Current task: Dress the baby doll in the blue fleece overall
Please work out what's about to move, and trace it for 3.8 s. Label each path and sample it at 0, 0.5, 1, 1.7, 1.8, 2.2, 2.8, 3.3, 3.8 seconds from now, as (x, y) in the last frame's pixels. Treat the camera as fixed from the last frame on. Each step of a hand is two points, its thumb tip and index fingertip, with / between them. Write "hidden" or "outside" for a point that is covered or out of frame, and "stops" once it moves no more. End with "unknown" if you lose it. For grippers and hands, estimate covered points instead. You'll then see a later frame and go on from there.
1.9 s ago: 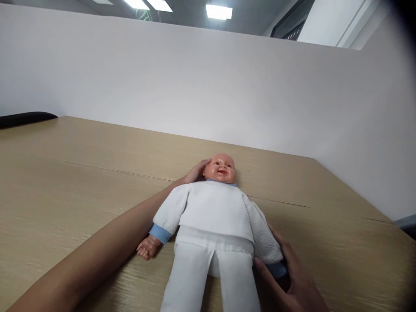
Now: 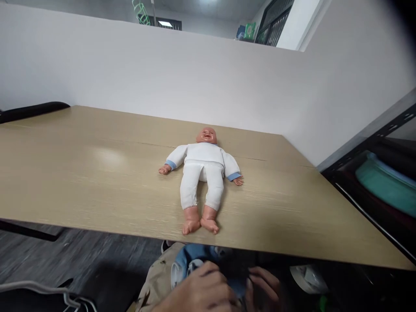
blue fleece overall: (203, 263) (208, 294) (209, 305) (190, 297) (195, 287) (199, 207) (208, 183) (207, 176) (206, 185)
left hand: (229, 311)/outside outside (229, 301)/(232, 267) (207, 268)/(208, 242) (205, 265)/(210, 230) (215, 180)/(212, 179) (189, 189)/(197, 184) (187, 176)/(197, 179) (195, 184)/(196, 192)
right hand: (247, 276)/(248, 268) (225, 267)/(224, 265) (238, 286)/(231, 272) outside/(221, 301) (233, 301)/(226, 276) (219, 217)/(206, 200) (214, 182)/(204, 171) (218, 179)/(205, 175) (202, 194)/(197, 189)

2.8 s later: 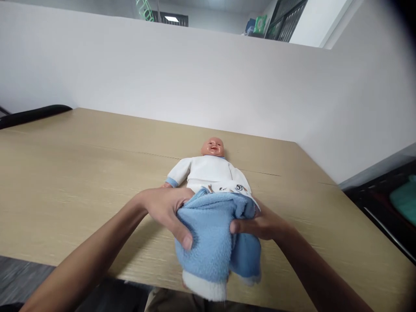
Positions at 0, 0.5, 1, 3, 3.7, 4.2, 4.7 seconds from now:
blue fleece overall: (216, 231) (215, 220) (214, 233) (205, 247) (212, 221) (214, 225) (220, 226)
left hand: (192, 248)/(202, 228) (189, 235)/(202, 224) (199, 234)/(200, 235) (188, 243)/(190, 236) (191, 214)/(195, 200) (188, 224)/(190, 204) (221, 207)/(212, 198)
right hand: (225, 235)/(210, 207) (229, 228)/(211, 209) (209, 253)/(202, 238) unknown

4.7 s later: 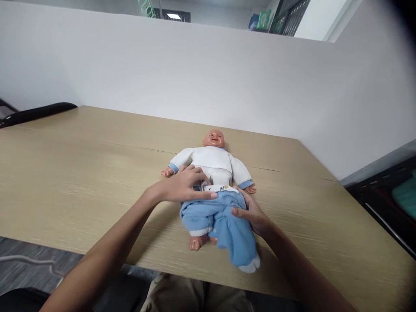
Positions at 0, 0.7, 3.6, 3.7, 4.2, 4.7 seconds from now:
blue fleece overall: (218, 217) (222, 212) (222, 222) (221, 227) (220, 233) (222, 219)
left hand: (218, 197)/(211, 190) (221, 200)/(225, 182) (220, 218)/(227, 215) (218, 222)/(229, 214) (213, 232)/(226, 207) (219, 224)/(229, 204)
right hand: (230, 208)/(226, 187) (237, 204)/(228, 199) (220, 223)/(226, 213) (217, 232)/(225, 220) (234, 245)/(238, 233) (237, 226)/(241, 217)

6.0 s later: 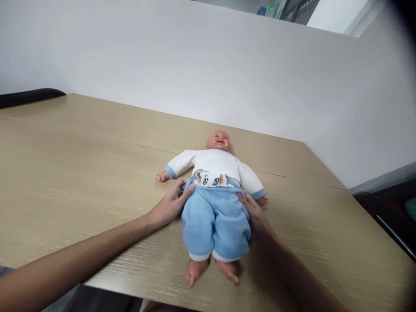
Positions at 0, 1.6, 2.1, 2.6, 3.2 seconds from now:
blue fleece overall: (216, 211) (214, 200) stops
left hand: (197, 186)/(195, 188) (192, 174)/(196, 173) (196, 172)/(194, 173) (195, 175)/(194, 177) (193, 164)/(195, 165)
right hand: (237, 193)/(234, 193) (245, 185)/(235, 188) (244, 186)/(242, 186) (242, 182)/(237, 181) (242, 178)/(236, 174)

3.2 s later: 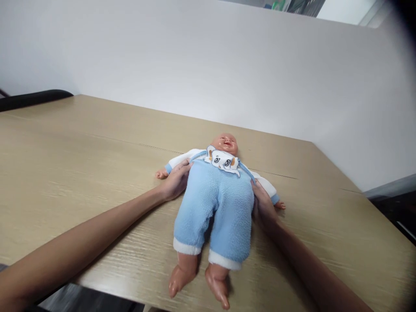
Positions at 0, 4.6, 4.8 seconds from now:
left hand: (198, 164)/(199, 165) (194, 160)/(194, 166) (192, 160)/(191, 162)

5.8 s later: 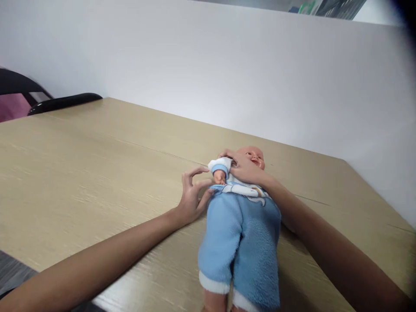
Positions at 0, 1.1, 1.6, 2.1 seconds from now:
left hand: (211, 188)/(213, 183) (223, 163)/(219, 166) unknown
right hand: (229, 168)/(217, 160) (240, 173)/(242, 174) (244, 173)/(241, 169) (245, 173)/(242, 168)

